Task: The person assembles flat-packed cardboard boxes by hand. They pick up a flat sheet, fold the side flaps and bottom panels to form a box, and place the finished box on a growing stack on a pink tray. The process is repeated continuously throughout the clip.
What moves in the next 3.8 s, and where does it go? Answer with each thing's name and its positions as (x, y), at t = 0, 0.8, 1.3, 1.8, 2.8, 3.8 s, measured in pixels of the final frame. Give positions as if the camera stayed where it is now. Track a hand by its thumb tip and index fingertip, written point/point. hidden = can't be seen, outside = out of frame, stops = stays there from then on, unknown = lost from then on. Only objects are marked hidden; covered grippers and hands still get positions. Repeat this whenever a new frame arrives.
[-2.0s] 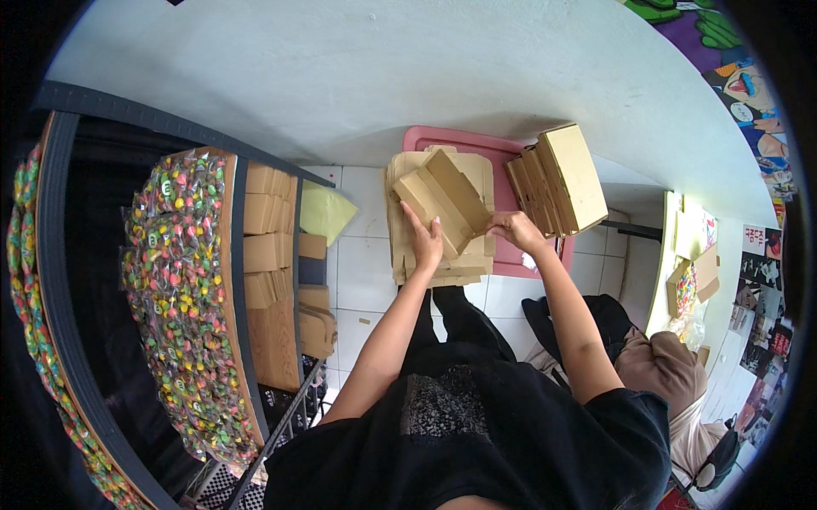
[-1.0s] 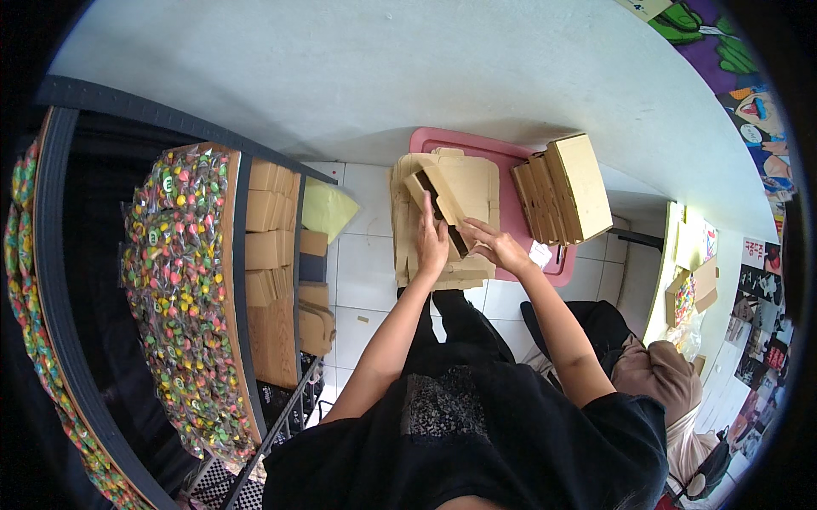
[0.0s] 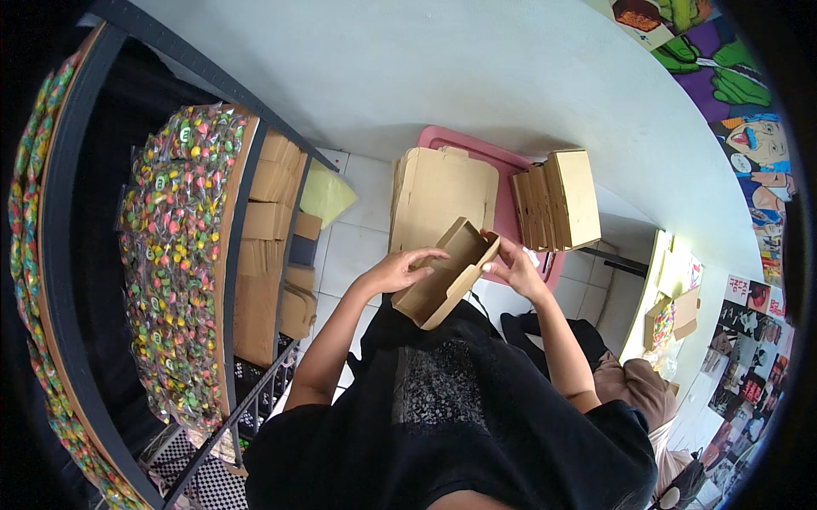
brown cardboard box: (446, 273) (460, 282) (455, 280) (454, 279) (435, 268) (466, 207)
left hand: (433, 273)/(447, 256) (439, 276)/(451, 260) (441, 279)/(459, 261) (452, 273)/(460, 241) (440, 253)/(447, 244) (456, 206)/(460, 189)
right hand: (484, 266)/(487, 234) (512, 286)/(510, 258) (518, 281)/(511, 258) (486, 245)/(480, 231) (449, 258)/(459, 243) (466, 241)/(483, 195)

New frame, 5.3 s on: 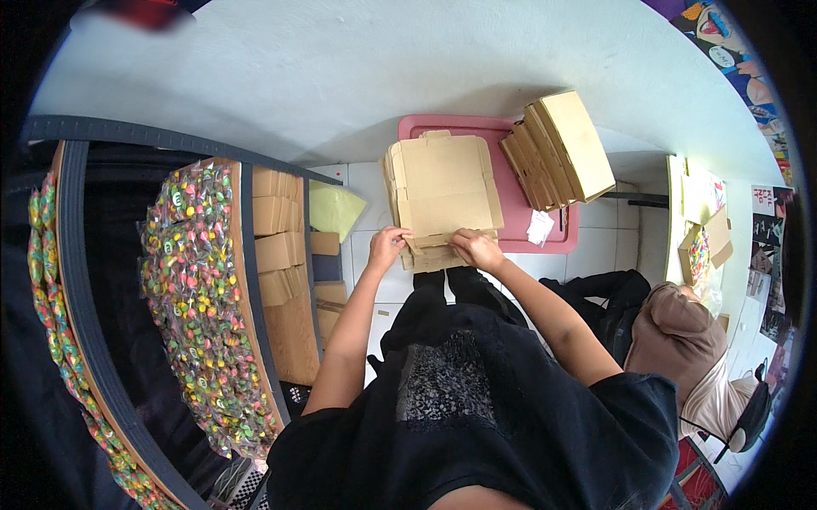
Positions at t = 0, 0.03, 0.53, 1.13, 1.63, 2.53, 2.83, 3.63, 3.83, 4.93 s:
left hand: (403, 244)/(411, 233) (403, 244)/(411, 233) (411, 233)/(413, 221) (417, 239)/(421, 233) (416, 236)/(413, 238) (429, 234)/(428, 230) (426, 239)/(426, 234) (420, 236)/(420, 231) (417, 236)/(416, 232) (407, 203)/(406, 192)
right hand: (456, 248)/(452, 243) (457, 248)/(453, 243) (458, 249)/(454, 243) (461, 230)/(457, 226) (496, 222)/(492, 204) (476, 224)/(482, 207) (488, 198)/(490, 185) (480, 161)/(485, 142) (477, 167)/(481, 158) (481, 161)/(487, 159)

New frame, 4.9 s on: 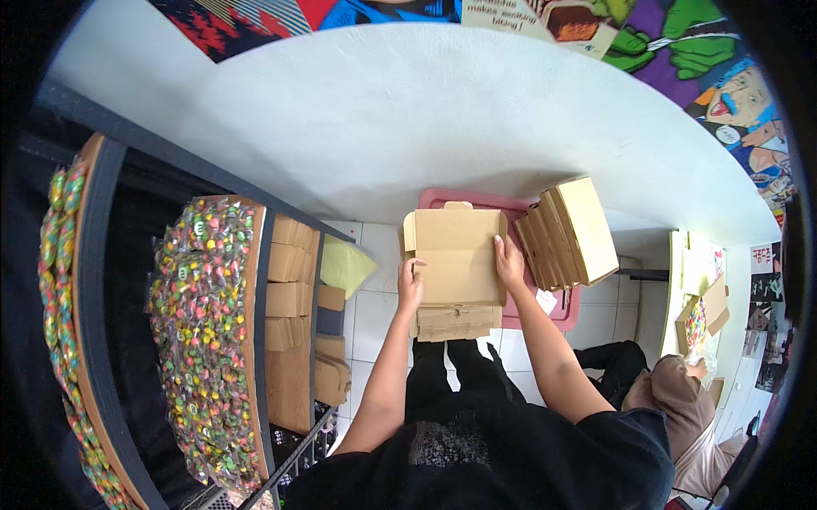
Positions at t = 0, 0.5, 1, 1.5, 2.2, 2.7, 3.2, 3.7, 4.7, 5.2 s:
brown cardboard box: (456, 255) (456, 259) (454, 261) (459, 277) (458, 278) (464, 292) (456, 279) (460, 258) (459, 273) (458, 271)
left hand: (419, 271)/(420, 261) (425, 259)/(416, 247) (412, 245)/(413, 251) (423, 269)/(417, 265) (428, 284)/(417, 269) (427, 286)/(417, 273) (429, 291)/(426, 286) (425, 269)/(428, 260) (432, 269)/(429, 257) (431, 271)/(434, 258)
right hand: (494, 239)/(500, 236) (488, 259)/(499, 245) (488, 254)/(502, 244) (489, 267)/(500, 251) (492, 268)/(500, 253) (495, 275)/(501, 261) (491, 283)/(498, 278) (492, 272)/(494, 266) (482, 252)/(474, 244) (463, 241)/(463, 235)

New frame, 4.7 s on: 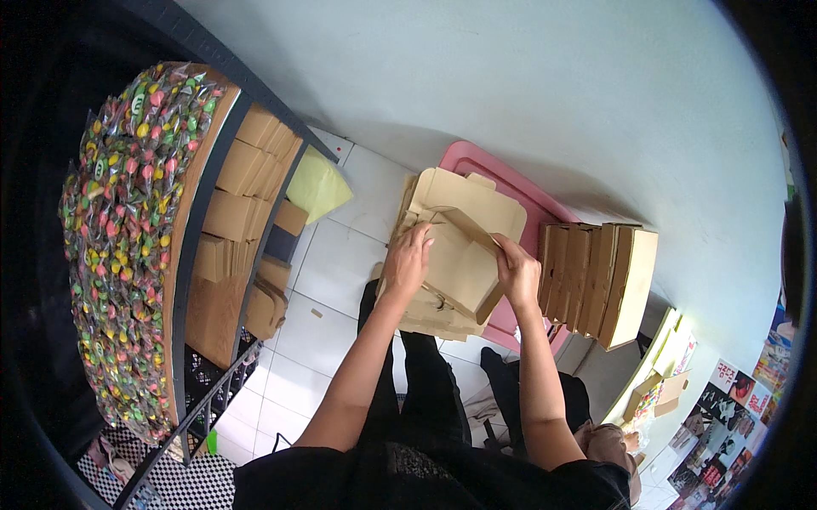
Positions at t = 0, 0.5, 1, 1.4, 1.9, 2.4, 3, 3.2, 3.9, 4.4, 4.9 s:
brown cardboard box: (462, 261) (461, 258) (458, 265) (461, 264) (463, 265) (463, 266) (466, 265) (465, 265) (481, 259) (476, 254) (474, 254)
right hand: (501, 249)/(497, 236) (485, 227)/(486, 218) (488, 253)/(483, 242) (485, 252)/(482, 242) (473, 268)/(469, 257) (486, 247)/(483, 238) (494, 261)/(469, 244) (492, 262)/(468, 243) (525, 278)/(553, 260) (520, 259)/(527, 241) (517, 258)/(525, 244)

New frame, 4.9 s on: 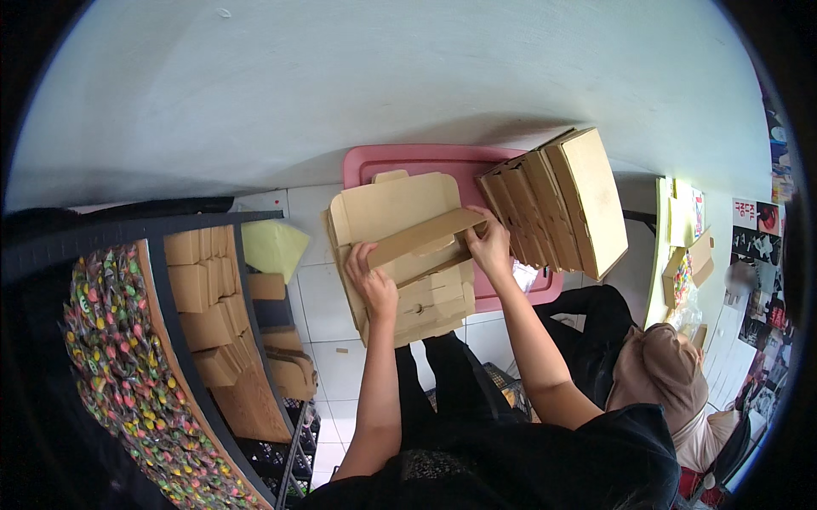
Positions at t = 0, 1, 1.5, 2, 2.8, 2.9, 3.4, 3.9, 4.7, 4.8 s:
brown cardboard box: (424, 246) (431, 263) (436, 274) (433, 271) (398, 308) (412, 327) (452, 348) (467, 348) (468, 367) (467, 366)
left hand: (375, 266)/(372, 245) (387, 290)/(377, 258) (398, 303)/(395, 277) (415, 298)/(379, 260) (442, 381)/(380, 283) (459, 405)/(415, 304) (485, 412)/(424, 309) (483, 409)/(416, 306) unknown
right hand: (469, 226)/(470, 208) (481, 260)/(471, 223) (496, 260)/(489, 235) (481, 254)/(484, 228) (444, 375)/(432, 316) (448, 388)/(435, 319) (462, 412)/(489, 313) (501, 395)/(536, 301) (505, 398)/(521, 300) (506, 393)/(524, 296)

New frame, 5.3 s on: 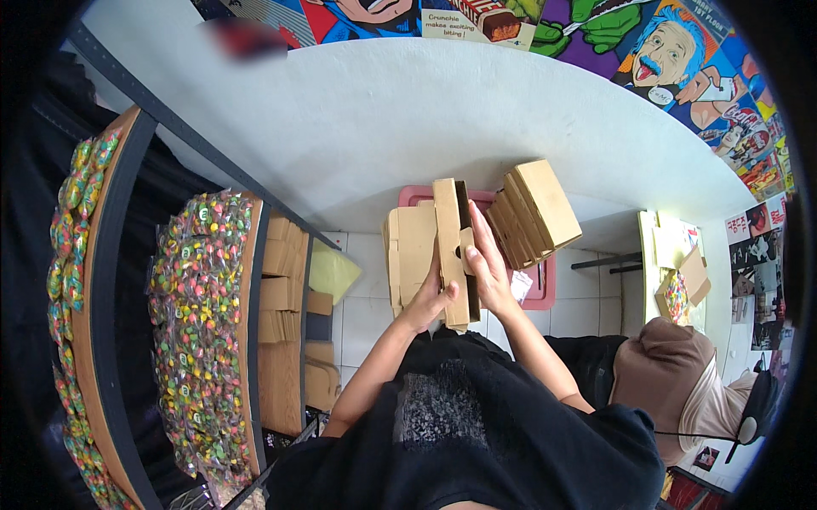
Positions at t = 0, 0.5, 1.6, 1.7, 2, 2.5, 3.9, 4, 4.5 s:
brown cardboard box: (456, 251) (455, 251) (557, 194) (557, 195) (545, 192) (557, 199) stops
brown cardboard box: (415, 255) (415, 255) (415, 255) (415, 255) (415, 255) (431, 264) (429, 251) (430, 250) (431, 242)
left hand: (454, 285)/(444, 245) (438, 269)/(455, 251) (479, 252)/(483, 245) (478, 253)/(482, 247) (428, 248)/(431, 243) (389, 280)/(383, 276) (387, 275)/(380, 268) (387, 273)/(382, 263) (394, 272)/(395, 263)
right hand: (470, 249)/(474, 206) (465, 251)/(466, 213) (581, 212)/(578, 202) (581, 210)/(579, 201) (567, 203)/(571, 196) (570, 189)/(575, 174) (438, 292)/(429, 269) (441, 290)/(432, 272) (453, 271)/(444, 265)

